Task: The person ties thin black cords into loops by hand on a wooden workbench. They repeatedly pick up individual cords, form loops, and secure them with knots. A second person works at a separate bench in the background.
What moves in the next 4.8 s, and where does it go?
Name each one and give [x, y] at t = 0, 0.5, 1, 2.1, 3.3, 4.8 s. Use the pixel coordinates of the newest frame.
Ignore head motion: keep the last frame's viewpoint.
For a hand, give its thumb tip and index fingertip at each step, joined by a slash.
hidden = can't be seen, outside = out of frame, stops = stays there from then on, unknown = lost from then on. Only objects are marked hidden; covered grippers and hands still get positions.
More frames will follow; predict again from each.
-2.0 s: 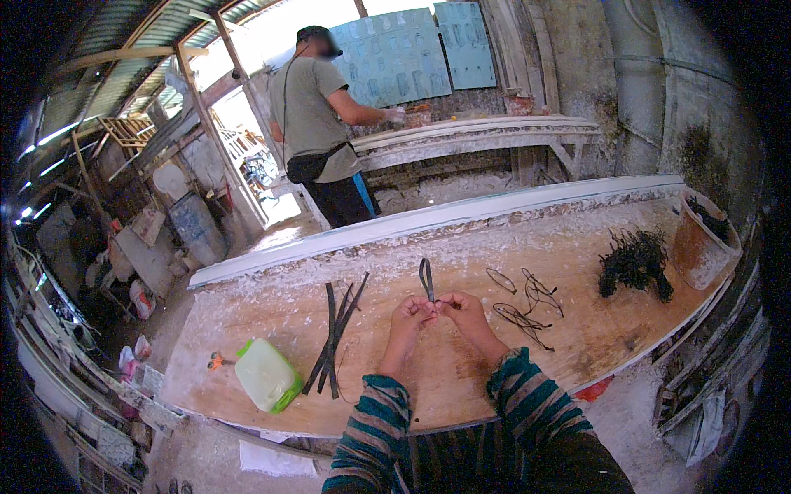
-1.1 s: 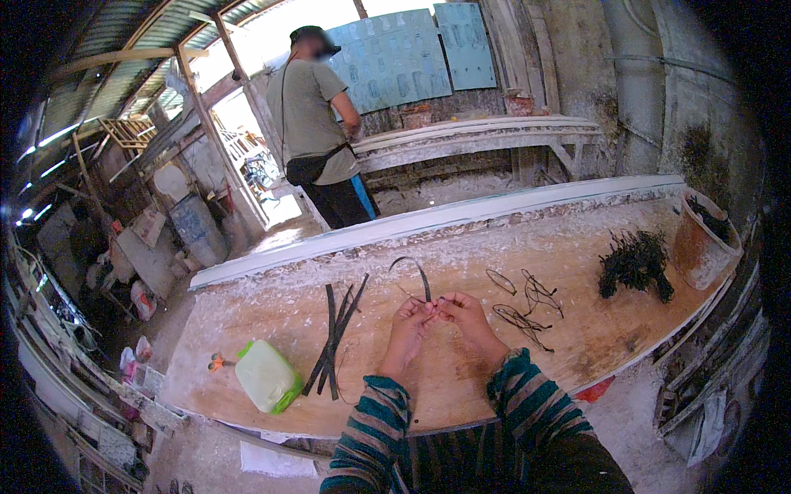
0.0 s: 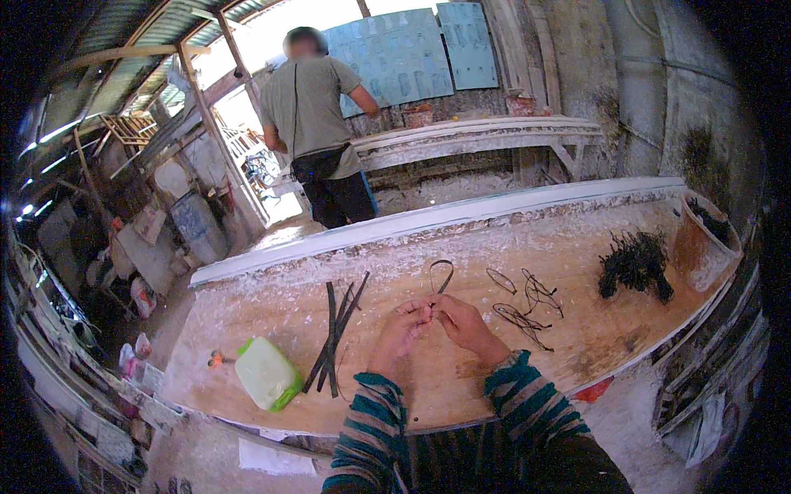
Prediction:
thin black cord loop: [442, 275] [455, 282] [456, 286] [448, 314] [448, 292] [436, 308]

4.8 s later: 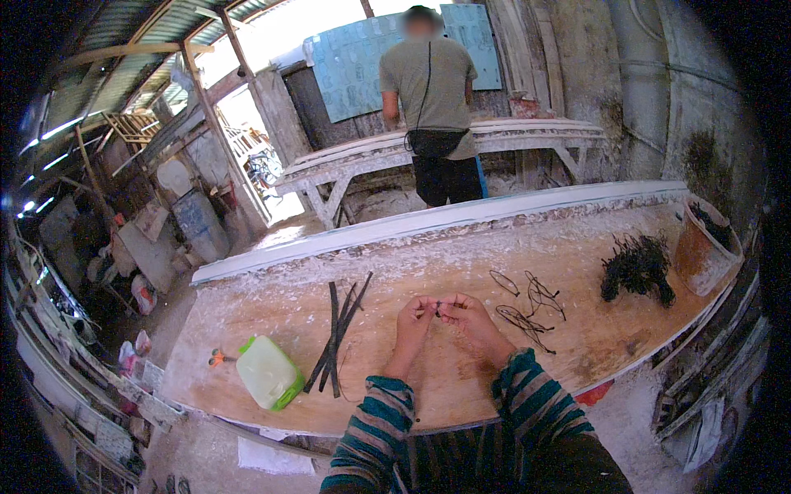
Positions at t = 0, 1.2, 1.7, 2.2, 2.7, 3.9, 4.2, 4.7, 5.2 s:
thin black cord loop: [439, 309] [440, 305] [439, 307] [441, 309] [449, 322] [443, 311] [444, 313] [456, 297] [449, 298]
left hand: [435, 304]/[436, 301] [438, 308]/[440, 298] [437, 308]/[437, 301] [442, 310]/[446, 309] [442, 324]/[440, 325] [437, 315]/[440, 309] [443, 313]/[440, 304] [448, 312]/[445, 310] [430, 304]/[435, 313]
right hand: [444, 306]/[439, 305] [445, 303]/[445, 299] [441, 307]/[435, 303] [444, 309]/[440, 308] [457, 316]/[458, 308] [446, 313]/[450, 312] [453, 302]/[456, 302] [469, 285]/[462, 277] [462, 290]/[460, 284]

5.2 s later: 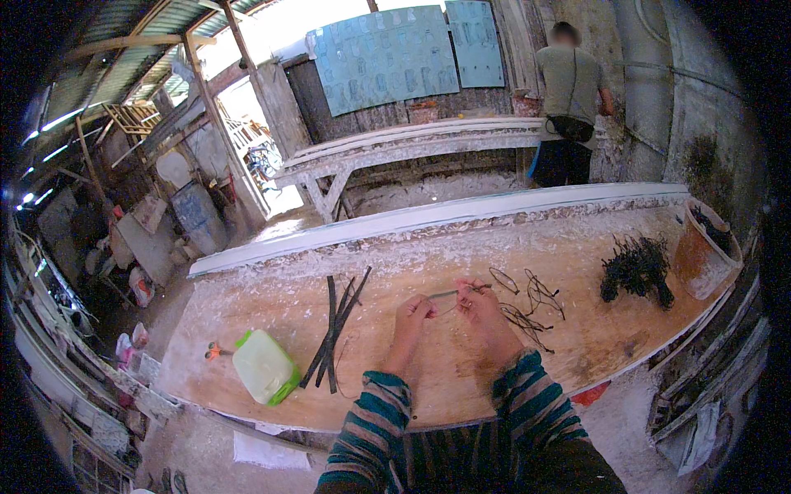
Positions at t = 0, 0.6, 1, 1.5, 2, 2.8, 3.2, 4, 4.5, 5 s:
thin black cord loop: [449, 294] [448, 283] [457, 302] [439, 292] [406, 317] [474, 299] [413, 304] [436, 301] [460, 299] [412, 305]
left hand: [429, 300]/[434, 309] [429, 296]/[425, 306] [451, 316]/[444, 322] [421, 298]/[418, 301] [399, 295]/[401, 296] [465, 323]/[460, 325] [396, 289]/[393, 291] [424, 308]/[425, 306] [450, 321]/[444, 325] [394, 290]/[393, 295]
right hand: [462, 286]/[459, 280] [474, 282]/[468, 280] [465, 294]/[470, 284] [464, 287]/[465, 287] [419, 340]/[415, 335] [484, 274]/[486, 267] [432, 324]/[433, 321] [445, 307]/[448, 302] [470, 279]/[472, 273] [432, 324]/[429, 317]

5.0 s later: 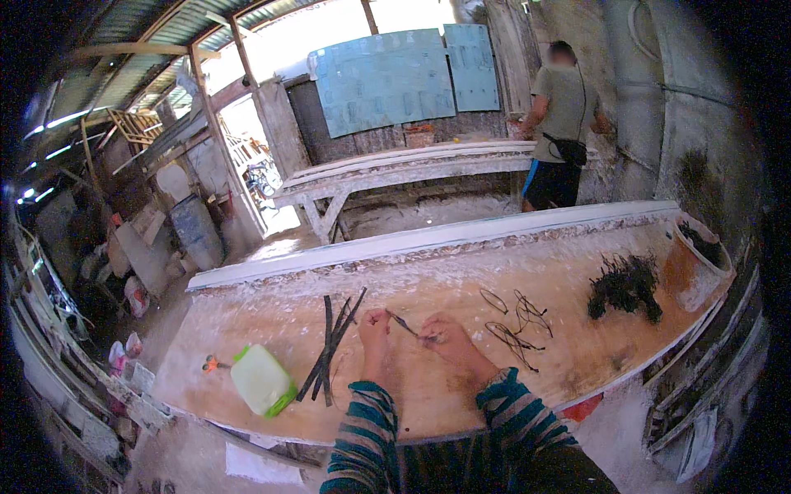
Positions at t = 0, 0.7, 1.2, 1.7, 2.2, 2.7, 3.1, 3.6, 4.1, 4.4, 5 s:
thin black cord loop: [405, 325] [426, 320] [452, 322] [407, 326] [405, 334] [452, 325] [459, 323] [427, 315] [399, 334] [409, 329] [464, 322]
left hand: [389, 310]/[388, 315] [412, 321]/[413, 318] [448, 342]/[441, 346] [392, 311]/[391, 316] [396, 314]/[397, 314] [448, 346]/[445, 343] [458, 346]/[447, 348] [407, 315]/[403, 315] [387, 311]/[385, 312] [402, 317]/[401, 314] [464, 350]/[458, 352]
right hand: [424, 342]/[422, 336] [435, 328]/[438, 324] [463, 303]/[463, 296] [427, 344]/[423, 337] [417, 356]/[415, 351] [462, 312]/[463, 311] [462, 306]/[462, 299] [447, 315]/[448, 312] [411, 357]/[408, 353] [420, 346]/[421, 344] [467, 306]/[468, 297]

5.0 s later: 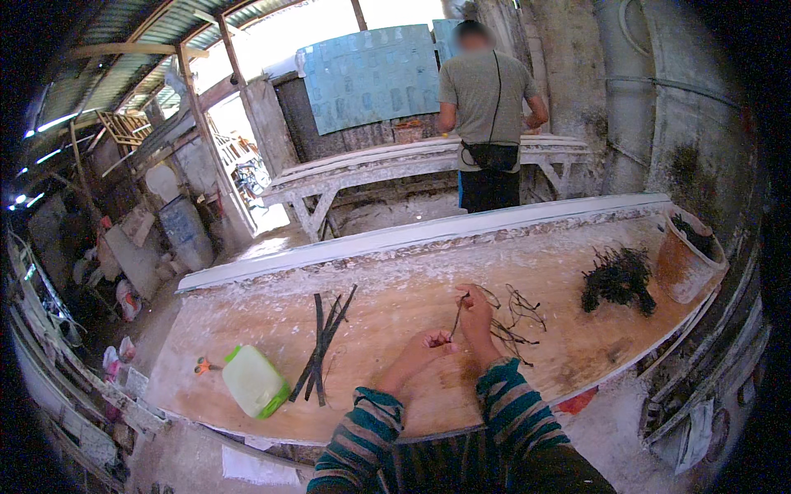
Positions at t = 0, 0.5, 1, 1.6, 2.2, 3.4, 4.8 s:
thin black cord loop: [457, 317] [425, 310] [393, 330] [429, 320] [457, 326] [406, 330] [424, 308]
left hand: [458, 346]/[452, 348] [411, 316]/[404, 321] [387, 307]/[383, 311] [421, 327]/[421, 325] [457, 352]/[458, 353] [400, 314]/[398, 312] [406, 312]/[407, 311]
right hand: [459, 301]/[460, 292] [446, 309]/[445, 304] [407, 356]/[405, 351] [439, 315]/[442, 314] [457, 304]/[459, 304] [414, 346]/[412, 343] [446, 306]/[447, 304]

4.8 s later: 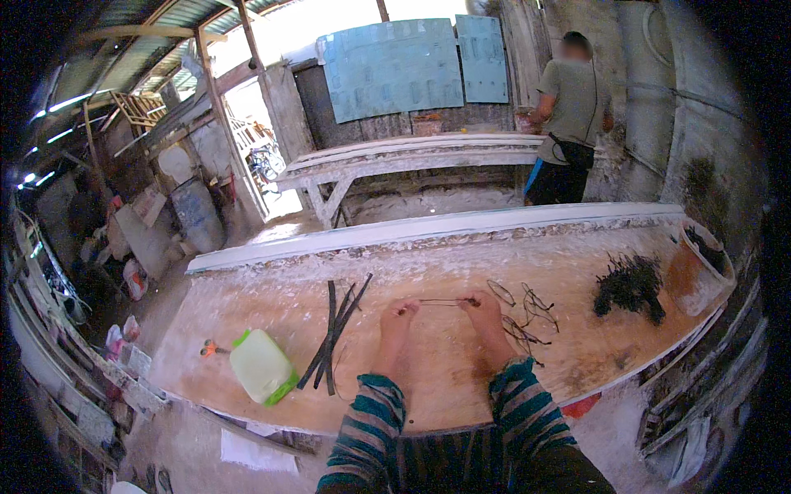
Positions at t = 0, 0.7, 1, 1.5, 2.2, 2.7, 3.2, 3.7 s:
thin black cord loop: [439, 301] [406, 317] [465, 305] hidden hidden hidden hidden hidden
flat black strip: [331, 333] [331, 333] [331, 333] [331, 333] [335, 325] [339, 325] [426, 316] [440, 321]
left hand: [421, 304]/[422, 304] [392, 299]/[394, 305] [385, 301]/[384, 297] [334, 328]/[328, 314] [331, 327]/[324, 317] [332, 323]/[330, 318] [419, 306]/[421, 300] [434, 313]/[436, 307]
right hand: [461, 301]/[462, 299] [420, 335]/[429, 335] [462, 301]/[465, 304] [512, 284]/[516, 281] [481, 293]/[484, 289] [454, 313]/[456, 310] [438, 319]/[439, 319] [442, 319]/[439, 319]

